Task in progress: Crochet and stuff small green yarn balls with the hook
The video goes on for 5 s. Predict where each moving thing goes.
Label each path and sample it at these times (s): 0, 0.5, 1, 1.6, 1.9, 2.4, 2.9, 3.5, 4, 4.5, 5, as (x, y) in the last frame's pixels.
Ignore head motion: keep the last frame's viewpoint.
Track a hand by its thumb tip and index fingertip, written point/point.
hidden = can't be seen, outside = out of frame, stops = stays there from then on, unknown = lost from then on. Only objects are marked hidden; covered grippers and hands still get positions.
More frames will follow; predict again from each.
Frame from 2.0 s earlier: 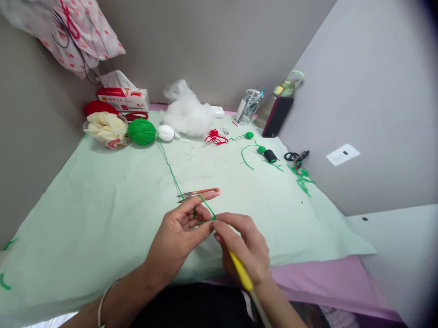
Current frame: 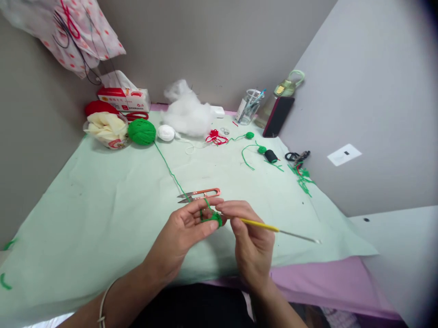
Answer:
yellow-handled crochet hook: (260, 225) (267, 216) (260, 204) (274, 224) (252, 240) (260, 223) (259, 208) (242, 260) (234, 260) (259, 215) (270, 217)
right hand: (236, 216)/(223, 216) (246, 213)/(234, 213) (249, 205)/(236, 211) (246, 217)/(233, 214) (223, 221)/(214, 214) (233, 214)/(223, 212) (247, 206)/(234, 211) (224, 228)/(212, 220) (220, 226)/(210, 215) (235, 211)/(225, 209) (247, 216)/(232, 216)

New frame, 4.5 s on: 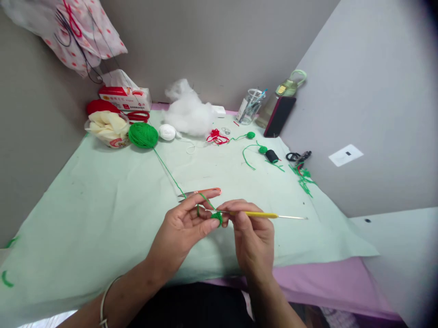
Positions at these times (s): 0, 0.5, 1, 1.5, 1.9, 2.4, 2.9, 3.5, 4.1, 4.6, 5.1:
yellow-handled crochet hook: (260, 215) (272, 218) (267, 250) (236, 259) (260, 223) (257, 207) (258, 206) (232, 268) (241, 257) (259, 212) (270, 249)
left hand: (222, 219)/(221, 193) (217, 219)/(218, 195) (216, 212)/(221, 195) (218, 212)/(221, 194) (219, 216)/(220, 196) (215, 216)/(222, 200) (218, 219)/(220, 195) (216, 216)/(217, 193) (219, 212)/(222, 196) (220, 220)/(220, 196) (214, 218)/(217, 198)
right hand: (236, 211)/(226, 209) (248, 216)/(234, 216) (235, 228)/(223, 220) (220, 226)/(212, 215) (232, 216)/(222, 214) (249, 205)/(240, 210) (248, 205)/(235, 210) (220, 232)/(208, 223) (224, 227)/(216, 216) (243, 209)/(232, 210) (236, 231)/(221, 227)

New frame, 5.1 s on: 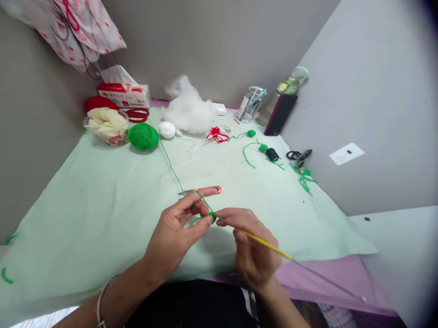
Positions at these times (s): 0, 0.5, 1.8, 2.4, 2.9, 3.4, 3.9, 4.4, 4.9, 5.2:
yellow-handled crochet hook: (270, 246) (259, 218) (263, 206) (262, 243) (236, 255) (260, 211) (270, 237) (257, 223) (286, 213) (272, 217)
small green crochet piece: (213, 218) (215, 217) (214, 218) (211, 214) (212, 211) (215, 216) (213, 218) (215, 219) (198, 202) (209, 210)
left hand: (214, 216)/(217, 195) (219, 214)/(220, 192) (214, 212)/(218, 196) (214, 208)/(220, 192) (217, 207)/(222, 191) (218, 215)/(221, 194) (214, 215)/(216, 195) (219, 215)/(219, 193) (205, 199)/(207, 189) (213, 205)/(213, 202)
right hand: (236, 229)/(221, 224) (237, 213)/(226, 212) (250, 205)/(235, 208) (234, 223)/(223, 214) (221, 222)/(211, 213) (240, 208)/(228, 207) (240, 226)/(224, 220) (233, 214)/(220, 214) (264, 207)/(252, 206) (246, 209)/(235, 208)

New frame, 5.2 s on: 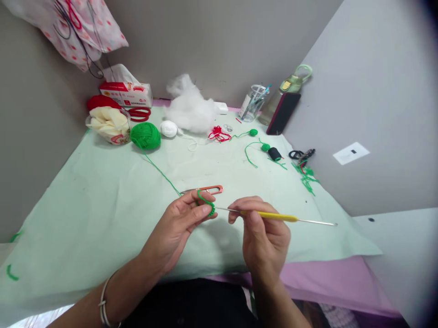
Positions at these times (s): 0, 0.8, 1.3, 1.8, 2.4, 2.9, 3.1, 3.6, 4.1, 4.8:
yellow-handled crochet hook: (275, 217) (275, 218) (275, 220) (276, 227) (262, 218) (265, 218) (265, 209) (235, 273) (255, 250) (263, 205)
small green crochet piece: (211, 210) (211, 211) (212, 211) (211, 214) (220, 220) (219, 217) (218, 218) (218, 217) (217, 216) (221, 218)
left hand: (215, 204)/(215, 201) (216, 207)/(212, 205) (217, 207)/(212, 208) (215, 207)/(214, 209) (223, 218)/(220, 195) (221, 212)/(218, 188) (218, 212)/(217, 189) (221, 215)/(218, 189) (225, 213)/(222, 189) (222, 213)/(223, 191)
right hand: (248, 209)/(237, 208) (248, 209)/(238, 208) (246, 211)/(235, 210) (244, 216)/(233, 213) (240, 217)/(231, 216) (242, 213)/(233, 211) (249, 206)/(236, 211) (221, 230)/(209, 222) (223, 221)/(214, 213) (246, 203)/(234, 208)

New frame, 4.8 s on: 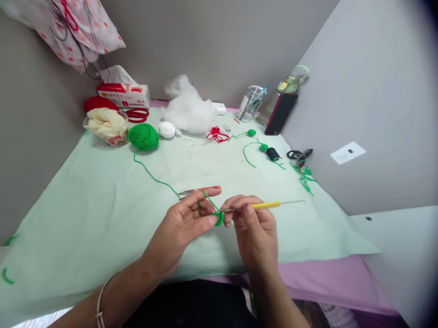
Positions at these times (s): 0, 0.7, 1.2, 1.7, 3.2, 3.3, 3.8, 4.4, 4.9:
yellow-handled crochet hook: (262, 206) (268, 260) (278, 224) (275, 220) (275, 222) (275, 241) (276, 220) (266, 215) (268, 228)
right hand: (245, 204)/(233, 209) (230, 233)/(217, 227) (248, 216)/(231, 216) (250, 214)/(237, 219) (244, 215)/(229, 216) (237, 224)/(221, 222) (247, 213)/(233, 212) (241, 211)/(230, 211) (235, 213)/(223, 212)

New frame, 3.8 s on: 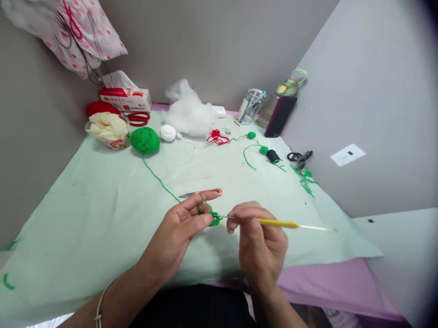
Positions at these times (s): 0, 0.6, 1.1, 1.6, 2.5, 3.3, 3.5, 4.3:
yellow-handled crochet hook: (276, 223) (266, 219) (268, 232) (253, 232) (255, 289) (244, 231) (248, 220) (246, 211)
small green crochet piece: (215, 219) (216, 222) (217, 220) (211, 212) (204, 245) (207, 233) (209, 228) (210, 222)
left hand: (216, 213)/(220, 194) (222, 218)/(225, 195) (224, 219)/(223, 194) (215, 206)/(213, 184) (221, 254)/(216, 207) (213, 234)/(208, 199) (213, 229)/(210, 198) (212, 223)/(212, 198)
right hand: (247, 216)/(233, 216) (242, 214)/(230, 215) (235, 217)/(223, 216) (225, 215)/(215, 212) (223, 259)/(207, 248) (219, 223)/(209, 225) (227, 216)/(218, 217) (234, 207)/(225, 212)

